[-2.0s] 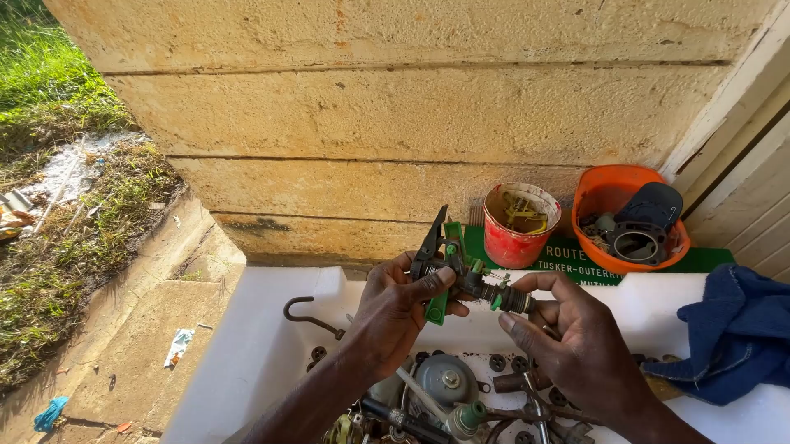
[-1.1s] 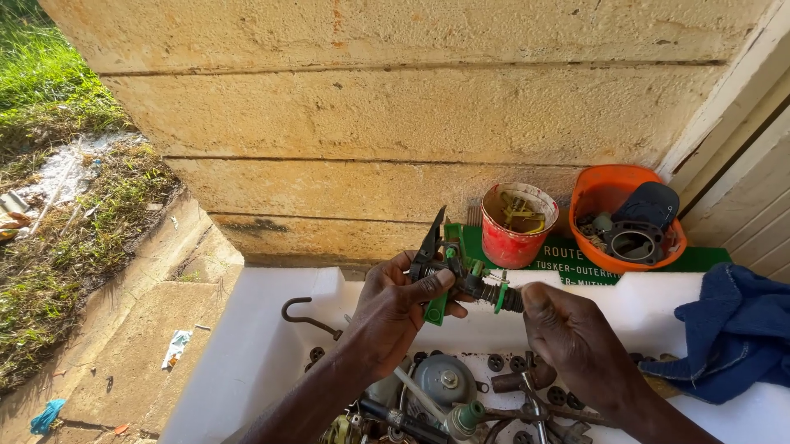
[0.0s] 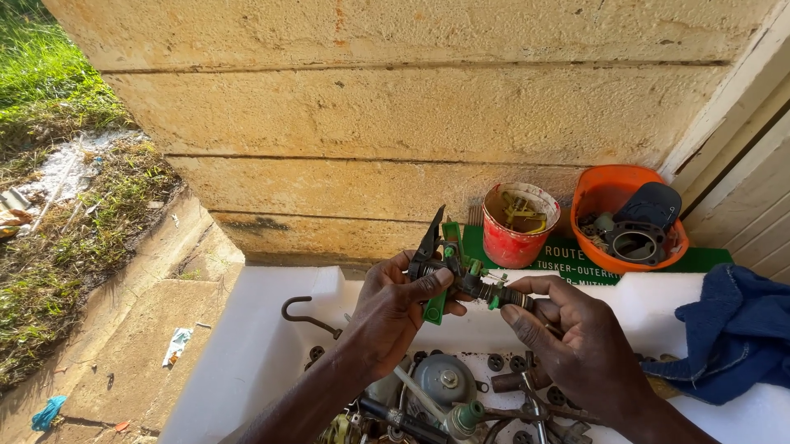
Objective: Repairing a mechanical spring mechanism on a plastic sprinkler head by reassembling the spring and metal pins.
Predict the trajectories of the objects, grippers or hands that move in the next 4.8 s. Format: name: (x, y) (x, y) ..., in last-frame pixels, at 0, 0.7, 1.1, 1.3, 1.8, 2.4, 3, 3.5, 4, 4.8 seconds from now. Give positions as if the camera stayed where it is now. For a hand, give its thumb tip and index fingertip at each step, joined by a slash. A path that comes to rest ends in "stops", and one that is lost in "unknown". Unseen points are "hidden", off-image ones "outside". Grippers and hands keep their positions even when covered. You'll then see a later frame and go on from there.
right hand: (508, 314)/(501, 301) (508, 315)/(506, 302) (515, 304)/(502, 312) (512, 302)/(500, 312) (514, 303)/(500, 315) (520, 298)/(507, 316) (511, 311)/(506, 297) (510, 308)/(508, 299) (513, 310)/(513, 296) (519, 294)/(512, 330)

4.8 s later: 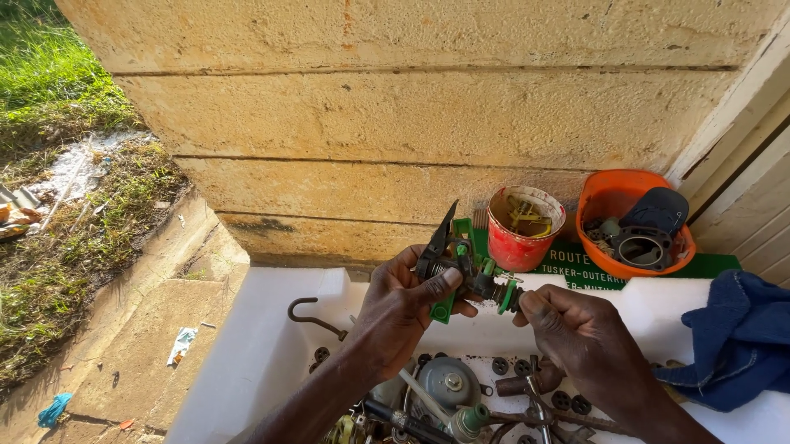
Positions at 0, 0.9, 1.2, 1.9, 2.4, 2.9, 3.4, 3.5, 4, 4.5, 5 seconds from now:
green and black plastic sprinkler head: (462, 274) (471, 293) (476, 296) (461, 285) (453, 275) (460, 268) (460, 265) (463, 264) (469, 262) (462, 256) (458, 261)
left hand: (460, 275)/(461, 257) (483, 301)/(474, 281) (491, 313)/(487, 284) (473, 279)/(468, 304) (450, 259)/(424, 282) (466, 276)/(463, 283) (457, 272)/(448, 279) (460, 271)/(455, 276) (459, 268)/(461, 266) (455, 264)/(455, 267) (453, 269)/(457, 273)
right hand: (526, 298)/(518, 334) (545, 318)/(525, 295) (544, 297)/(532, 267) (538, 309)/(516, 256) (536, 318)/(505, 265) (543, 310)/(530, 251) (528, 324)/(500, 291) (541, 307)/(513, 283) (535, 314)/(520, 268) (547, 313)/(538, 263) (537, 298)/(510, 287)

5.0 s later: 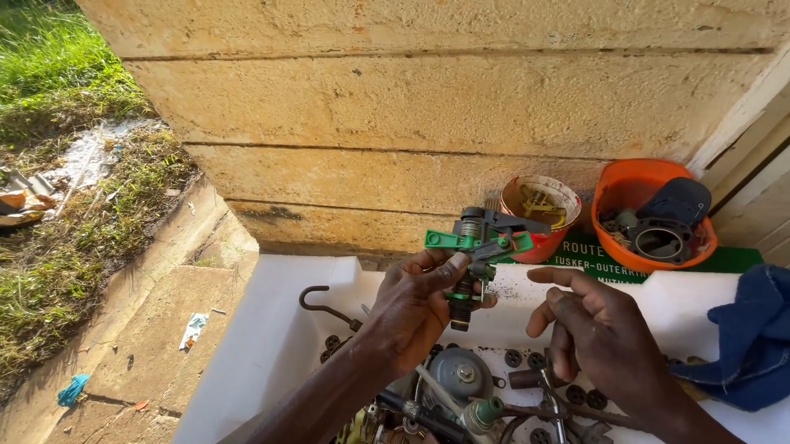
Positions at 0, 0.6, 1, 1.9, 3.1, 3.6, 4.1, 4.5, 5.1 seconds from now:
green and black plastic sprinkler head: (470, 253) (488, 267) (507, 272) (528, 266) (543, 259) (550, 257) (534, 251) (549, 273) (621, 190)
left hand: (466, 260)/(470, 265) (487, 283)/(472, 270) (501, 298)/(500, 270) (517, 319)/(537, 273) (517, 312)/(517, 319) (506, 298)/(516, 326) (513, 296)/(521, 314) (512, 291)/(511, 317) (514, 301)/(518, 313)
right hand: (552, 291)/(524, 279) (522, 311)/(506, 316) (533, 300)/(547, 326) (536, 289)/(563, 339) (547, 292)/(579, 339) (556, 288)/(589, 336) (611, 253)/(604, 334) (588, 262)/(560, 292) (659, 178)/(626, 198)

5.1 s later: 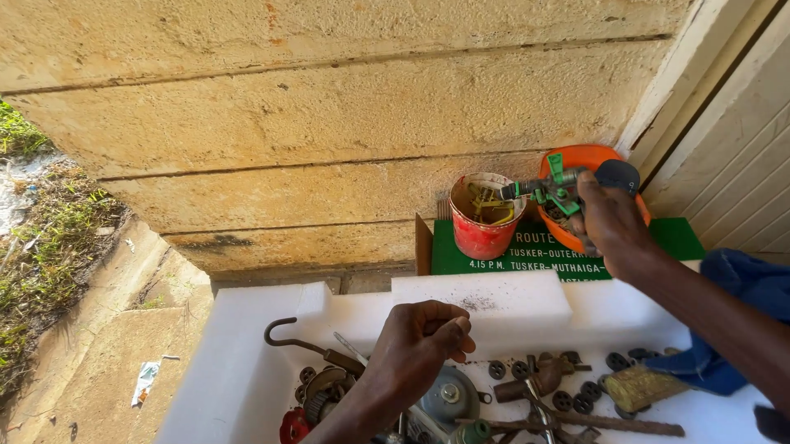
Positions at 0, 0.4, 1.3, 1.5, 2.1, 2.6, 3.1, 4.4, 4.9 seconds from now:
green and black plastic sprinkler head: (555, 189) (530, 171) hidden hidden hidden hidden hidden hidden hidden
olive-yellow sprinkler head with metal stem: hidden hidden outside outside outside outside (499, 283) (418, 351) (411, 331)
left hand: (468, 318)/(474, 329) (492, 331)/(486, 365) (435, 357)/(399, 377) (416, 356)/(388, 370) (408, 358)/(382, 374) (389, 334)/(384, 348) (369, 267)/(446, 277) (447, 331)/(463, 352) (429, 332)/(440, 321)
right hand: (587, 174)/(561, 196) (541, 168)/(544, 166) (474, 213)/(474, 223) (436, 316)/(444, 337) outside outside/(377, 438) (454, 346)/(421, 345) (485, 313)/(477, 297) (490, 307)/(472, 303)

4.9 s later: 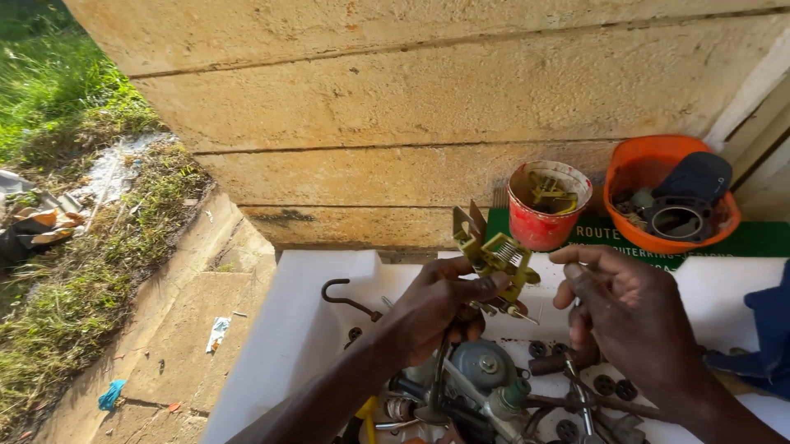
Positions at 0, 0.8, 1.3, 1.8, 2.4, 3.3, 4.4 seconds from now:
olive-yellow sprinkler head with metal stem: (497, 265) (508, 257) (493, 250) (522, 273) (527, 280) (511, 267) (524, 289)
thin metal pin: hidden hidden (573, 300) (581, 268) hidden hidden hidden
left hand: (502, 285)/(512, 280) (484, 288)/(486, 287) (490, 285)/(459, 281) (516, 308)/(526, 298) (501, 294)/(497, 267) (509, 276)/(519, 290) (520, 315)/(535, 303)
right hand: (568, 270)/(547, 266) (564, 266)/(547, 263) (560, 272)/(546, 251) (595, 242)/(599, 257) (571, 276)/(572, 274) (567, 276)/(570, 263) (542, 300)/(536, 308)

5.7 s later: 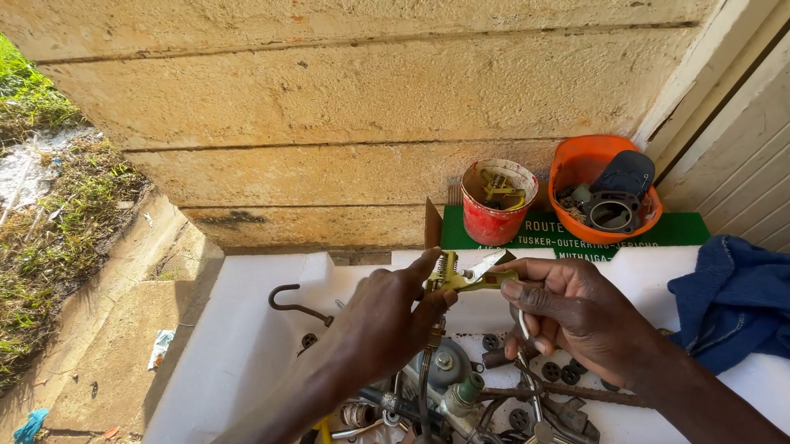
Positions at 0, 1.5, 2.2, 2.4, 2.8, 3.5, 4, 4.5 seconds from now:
olive-yellow sprinkler head with metal stem: (451, 279) (473, 282) (472, 282) (471, 280) (469, 281) stops
thin metal pin: (523, 324) (522, 335) (512, 339) (511, 335) (503, 335) stops
left hand: (455, 294)/(441, 249) (470, 271)/(466, 274) (460, 263)/(448, 286) (464, 262)/(461, 275) (457, 258)/(445, 285) (450, 260)/(457, 276) (446, 260)/(460, 260) (460, 258)/(460, 281)
right hand: (505, 292)/(482, 289) (500, 302)/(478, 286) (496, 305)/(474, 275) (496, 304)/(473, 279) (492, 304)/(474, 292) (496, 303)/(482, 271) stops

